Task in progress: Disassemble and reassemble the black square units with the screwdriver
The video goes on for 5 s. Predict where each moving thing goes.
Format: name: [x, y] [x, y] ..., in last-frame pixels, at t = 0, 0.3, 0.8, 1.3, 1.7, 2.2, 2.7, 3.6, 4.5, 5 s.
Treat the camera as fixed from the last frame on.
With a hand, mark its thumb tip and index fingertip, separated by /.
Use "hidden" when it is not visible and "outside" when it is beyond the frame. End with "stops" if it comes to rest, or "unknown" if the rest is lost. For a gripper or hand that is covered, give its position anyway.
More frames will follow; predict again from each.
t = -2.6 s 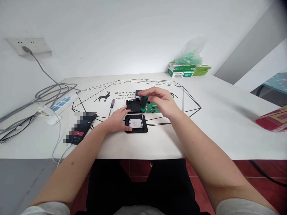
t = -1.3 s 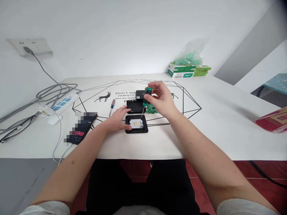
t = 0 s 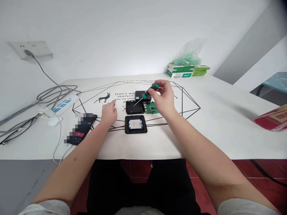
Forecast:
green and black screwdriver: [148, 94] [164, 97] [164, 101] [164, 107] stops
silver metal plate with yellow pad: [135, 124] [135, 124] [135, 124] [133, 124] [151, 120] [152, 122] stops
green circuit board: [152, 108] [152, 108] [152, 108] [152, 108] [152, 108] [149, 108] [149, 108] [132, 106] [135, 107] [135, 107]
left hand: [116, 108]/[118, 103] [120, 111]/[122, 110] [130, 119]/[129, 110] [130, 118]/[129, 113] [129, 119]/[129, 114] [129, 119]/[129, 114] [129, 119]/[129, 115] [130, 119]/[129, 114] [129, 117]/[130, 115] [128, 117]/[127, 113]
right hand: [149, 90]/[154, 82] [158, 91]/[159, 89] [148, 107]/[150, 104] [137, 128]/[135, 124] [155, 123]/[152, 119] [153, 115]/[153, 114] [156, 114]/[155, 114] [138, 108]/[138, 109] [137, 113]/[142, 107] [139, 112]/[142, 109]

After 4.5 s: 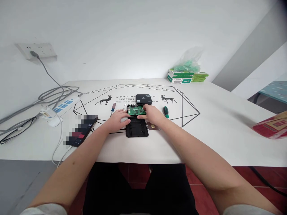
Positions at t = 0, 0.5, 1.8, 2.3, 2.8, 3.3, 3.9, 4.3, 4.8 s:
silver metal plate with yellow pad: [152, 127] [152, 127] [152, 127] [152, 127] [152, 126] [152, 125] [137, 126] [136, 127] [137, 128]
left hand: [130, 120]/[131, 118] [128, 120]/[128, 116] [128, 121]/[130, 116] [129, 120]/[130, 117] [131, 124]/[131, 114] [132, 135]/[132, 115] [131, 133]/[133, 124] [132, 134]/[132, 126] [129, 121]/[130, 117]
right hand: [137, 117]/[142, 111] [139, 115]/[143, 112] [141, 115]/[143, 116] [141, 117]/[142, 116] [156, 133]/[155, 124] [157, 131]/[153, 123] [139, 132]/[139, 127] [138, 135]/[137, 128] [140, 135]/[138, 129]

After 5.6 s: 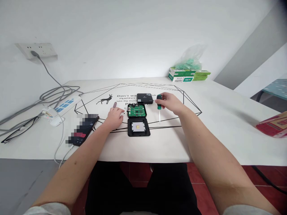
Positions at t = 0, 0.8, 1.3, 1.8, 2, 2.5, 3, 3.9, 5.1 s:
green and black screwdriver: [159, 104] [140, 105] [141, 104] [143, 100] [143, 100] [144, 100] [144, 100] [140, 104] [138, 106]
left hand: [122, 116]/[124, 112] [120, 115]/[125, 112] [122, 114]/[125, 110] [124, 111]/[125, 110] [126, 111]/[126, 110] [126, 112]/[126, 110] [127, 114]/[127, 112] [132, 123]/[135, 122] [123, 114]/[125, 114]
right hand: [153, 102]/[157, 99] [137, 109]/[139, 104] [138, 106]/[141, 101] [143, 98]/[147, 96] [143, 99]/[147, 96] [143, 98]/[148, 96] [143, 98]/[148, 96] [139, 106]/[137, 95] [139, 103]/[133, 96]

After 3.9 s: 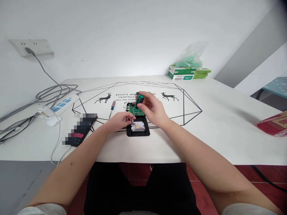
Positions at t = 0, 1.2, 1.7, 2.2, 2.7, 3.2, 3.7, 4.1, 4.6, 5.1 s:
left hand: [130, 122]/[134, 121] [121, 113]/[124, 113] [122, 113]/[124, 111] [124, 115]/[126, 108] [124, 115]/[124, 110] stops
right hand: [138, 105]/[136, 93] [138, 101]/[132, 95] [139, 101]/[137, 97] [135, 103]/[138, 98] [136, 103]/[135, 97] [139, 101]/[135, 98] [137, 103]/[138, 98] [139, 104]/[135, 97] [135, 105]/[142, 98] [136, 104]/[135, 97]

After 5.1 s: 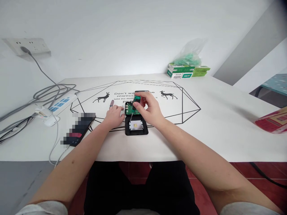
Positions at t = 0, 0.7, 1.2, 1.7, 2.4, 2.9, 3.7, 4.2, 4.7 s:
green and black screwdriver: [135, 105] [134, 103] [129, 106] [128, 105] [131, 103] [132, 104] [131, 105] stops
right hand: [134, 103]/[133, 96] [133, 100]/[135, 96] [127, 98]/[125, 97] [129, 96]/[124, 97] [128, 98]/[127, 93] [126, 100]/[132, 96] [129, 99]/[129, 95] [126, 102]/[129, 97] [126, 103]/[128, 97]

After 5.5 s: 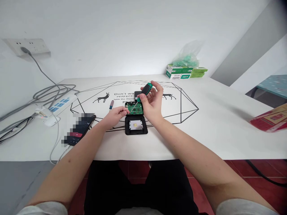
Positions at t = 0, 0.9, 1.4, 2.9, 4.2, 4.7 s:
green and black screwdriver: [143, 94] [135, 101] [131, 108] [131, 111] [132, 110] [136, 111]
left hand: [126, 112]/[128, 114] [129, 120]/[130, 122] [129, 126]/[131, 129] [121, 114]/[123, 110] [119, 115]/[124, 111] [118, 113]/[123, 111]
right hand: [141, 94]/[149, 81] [131, 104]/[136, 90] [127, 112]/[127, 98] [134, 107]/[130, 103] [135, 104]/[131, 101] [135, 107]/[133, 107]

